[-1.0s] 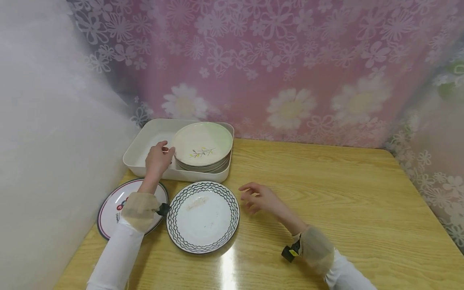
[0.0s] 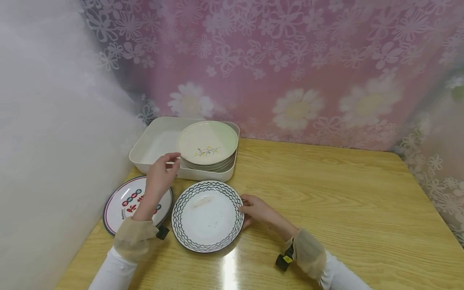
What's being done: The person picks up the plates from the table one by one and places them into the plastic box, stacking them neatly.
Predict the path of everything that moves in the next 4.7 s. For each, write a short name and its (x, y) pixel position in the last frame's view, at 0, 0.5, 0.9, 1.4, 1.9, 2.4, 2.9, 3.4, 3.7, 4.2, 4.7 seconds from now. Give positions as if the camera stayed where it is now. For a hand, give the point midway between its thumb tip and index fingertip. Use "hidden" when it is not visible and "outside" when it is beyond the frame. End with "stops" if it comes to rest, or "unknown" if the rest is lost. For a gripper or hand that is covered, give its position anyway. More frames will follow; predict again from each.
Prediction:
white plate with black wavy rim: (208, 216) (219, 213) (234, 207) (246, 197) (244, 196) (235, 177) (217, 137) (209, 134) stops
left hand: (184, 157) (184, 161) (199, 170) (220, 188) (218, 191) (209, 173) (194, 146) (191, 142) (191, 144) stops
right hand: (241, 206) (252, 203) (269, 197) (281, 189) (280, 188) (275, 168) (273, 172) (272, 176) stops

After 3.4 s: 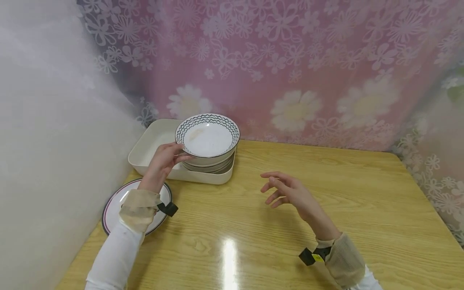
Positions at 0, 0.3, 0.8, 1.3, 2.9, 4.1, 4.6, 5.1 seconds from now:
white plate with red Chinese characters: (136, 208) (136, 208) (136, 208) (136, 208) (136, 208) (142, 209) (143, 209) (152, 206)
left hand: (190, 144) (190, 146) (190, 147) (190, 148) (151, 150) (118, 203) (119, 206) (130, 202)
right hand: (270, 177) (269, 178) (270, 179) (269, 180) (265, 182) (252, 194) (248, 195) (242, 194)

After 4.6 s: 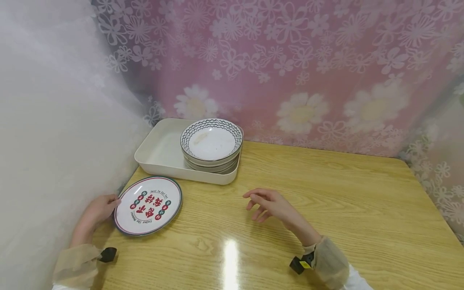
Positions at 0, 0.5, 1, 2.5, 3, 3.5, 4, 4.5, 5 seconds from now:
white plate with red Chinese characters: (148, 206) (157, 204) (192, 211) (222, 196) (224, 157) (220, 135) (217, 138) stops
left hand: (125, 202) (135, 199) (170, 201) (189, 182) (189, 181) (190, 180) (188, 173) stops
right hand: (252, 196) (246, 195) (240, 196) (258, 184) (260, 151) (252, 134) (248, 134) stops

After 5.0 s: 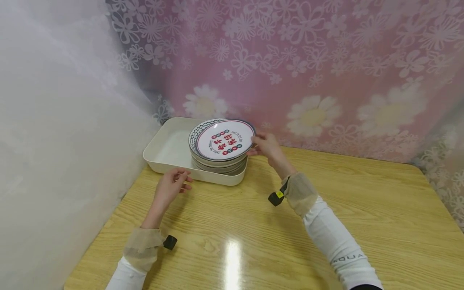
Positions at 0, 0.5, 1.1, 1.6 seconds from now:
left hand: (194, 172) (194, 174) (201, 175) (222, 179)
right hand: (256, 135) (254, 134) (259, 134) (279, 150)

